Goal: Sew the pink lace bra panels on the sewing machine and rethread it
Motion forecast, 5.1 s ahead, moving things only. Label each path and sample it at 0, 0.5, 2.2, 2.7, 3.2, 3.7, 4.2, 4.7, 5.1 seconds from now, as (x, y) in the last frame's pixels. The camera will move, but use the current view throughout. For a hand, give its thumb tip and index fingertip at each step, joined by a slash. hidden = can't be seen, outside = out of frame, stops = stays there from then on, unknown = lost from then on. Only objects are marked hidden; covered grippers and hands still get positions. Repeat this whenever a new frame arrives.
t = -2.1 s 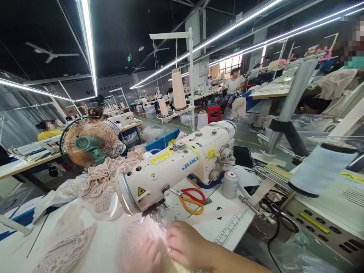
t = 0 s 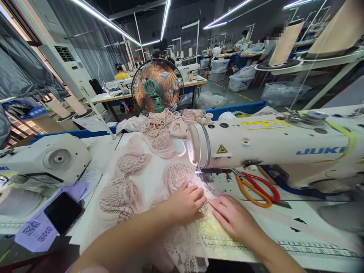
pink lace bra panel: (180, 209) (179, 204) (181, 192) (189, 178) (191, 184) (187, 196) (187, 203) stops
left hand: (205, 218)/(205, 198) (199, 205)/(202, 192) (189, 185)/(192, 187) (194, 186)/(187, 187) (192, 171)/(184, 171) (186, 183)/(191, 182) (190, 193)/(192, 185) (192, 188)/(194, 182) (192, 189)/(192, 185)
right hand: (213, 209)/(208, 205) (213, 209)/(208, 204) (214, 210)/(208, 206) (210, 207)/(206, 200) (185, 202)/(188, 204) (205, 208)/(198, 199) (209, 205)/(202, 198) (212, 202)/(204, 198) (211, 202)/(203, 196)

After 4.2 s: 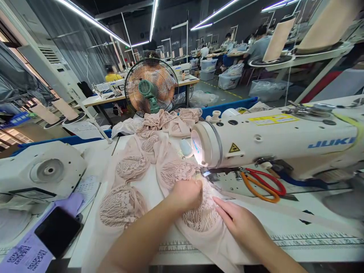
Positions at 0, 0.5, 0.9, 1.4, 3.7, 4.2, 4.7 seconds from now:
left hand: (197, 195)/(198, 186) (198, 190)/(199, 183) (198, 190)/(198, 186) (205, 193)/(206, 187) unknown

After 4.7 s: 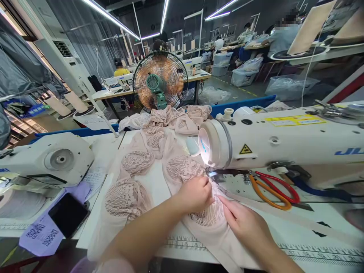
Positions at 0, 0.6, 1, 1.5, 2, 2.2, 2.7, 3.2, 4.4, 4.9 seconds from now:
pink lace bra panel: (200, 208) (201, 208) (200, 207) (198, 205) (198, 202) (198, 201) (198, 199) (199, 195) (198, 183) (196, 179)
left hand: (215, 200)/(210, 189) (215, 203)/(208, 191) (216, 200)/(209, 189) (216, 198)/(210, 187) (213, 195)/(208, 183) (209, 190)/(206, 181) (204, 189)/(209, 186) (213, 217)/(204, 184) (191, 181)/(192, 161) (189, 172)/(187, 158)
right hand: (228, 206)/(217, 198) (228, 208)/(219, 201) (227, 205)/(218, 198) (225, 201)/(216, 194) (225, 199)/(215, 193) (224, 199)/(215, 195) (222, 196)/(213, 190) (228, 202)/(217, 194) (218, 182)/(217, 201) (222, 199)/(212, 186)

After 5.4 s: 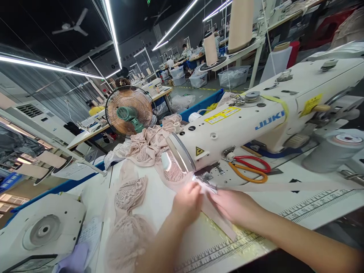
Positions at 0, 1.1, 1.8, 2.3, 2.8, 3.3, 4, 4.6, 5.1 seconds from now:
pink lace bra panel: (185, 184) (189, 186) (183, 182) (177, 178) (176, 176) (175, 176) (172, 173) (173, 177) hidden
left hand: (198, 194)/(199, 187) (209, 221)/(208, 209) (207, 219)/(211, 206) (205, 211)/(205, 199) (202, 206)/(206, 195) (200, 200)/(202, 192) (193, 192)/(196, 182) (184, 195)/(180, 199) unknown
right hand: (218, 201)/(213, 201) (235, 221)/(231, 224) (222, 208)/(216, 207) (214, 199)/(207, 196) (217, 197)/(206, 187) (218, 199)/(204, 186) (217, 200)/(206, 189) (216, 199)/(206, 194) unknown

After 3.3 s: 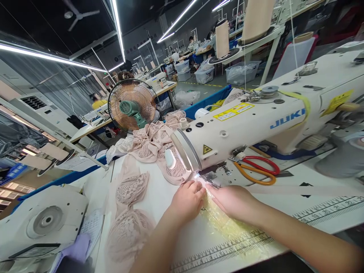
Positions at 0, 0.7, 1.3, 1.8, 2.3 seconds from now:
left hand: (203, 198)/(205, 191) (196, 190)/(198, 180) (186, 193)/(182, 196) unknown
right hand: (222, 199)/(207, 184) (220, 200)/(209, 188) (219, 198)/(209, 193) unknown

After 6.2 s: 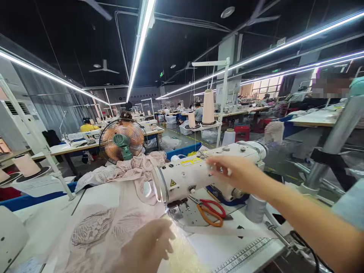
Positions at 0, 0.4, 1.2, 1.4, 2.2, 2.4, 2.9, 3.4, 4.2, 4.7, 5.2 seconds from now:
metal bobbin case: hidden (207, 216) (178, 221) (170, 218) (187, 233) (193, 238) (199, 238) (184, 231) (176, 226) (180, 229) (180, 232)
small thread bobbin: hidden hidden (207, 155) (203, 155) (191, 232) (195, 238) hidden hidden hidden hidden hidden
left hand: (175, 224)/(176, 219) (215, 213)/(205, 212) (176, 223)/(178, 218) (169, 221)/(171, 216) (187, 232)/(184, 228) (194, 238)/(191, 233) (199, 249)/(201, 239) (186, 238)/(184, 230) (180, 231)/(177, 225) (183, 235)/(180, 227) (183, 237)/(182, 228)
right hand: (212, 172)/(206, 167) (209, 199)/(202, 187) (210, 154)/(209, 159) (207, 154)/(209, 158) (199, 238)/(193, 236) (203, 240)/(195, 239) (207, 242)/(205, 249) (209, 211)/(209, 211) (208, 204)/(207, 206) (196, 258)/outside (196, 255)/outside

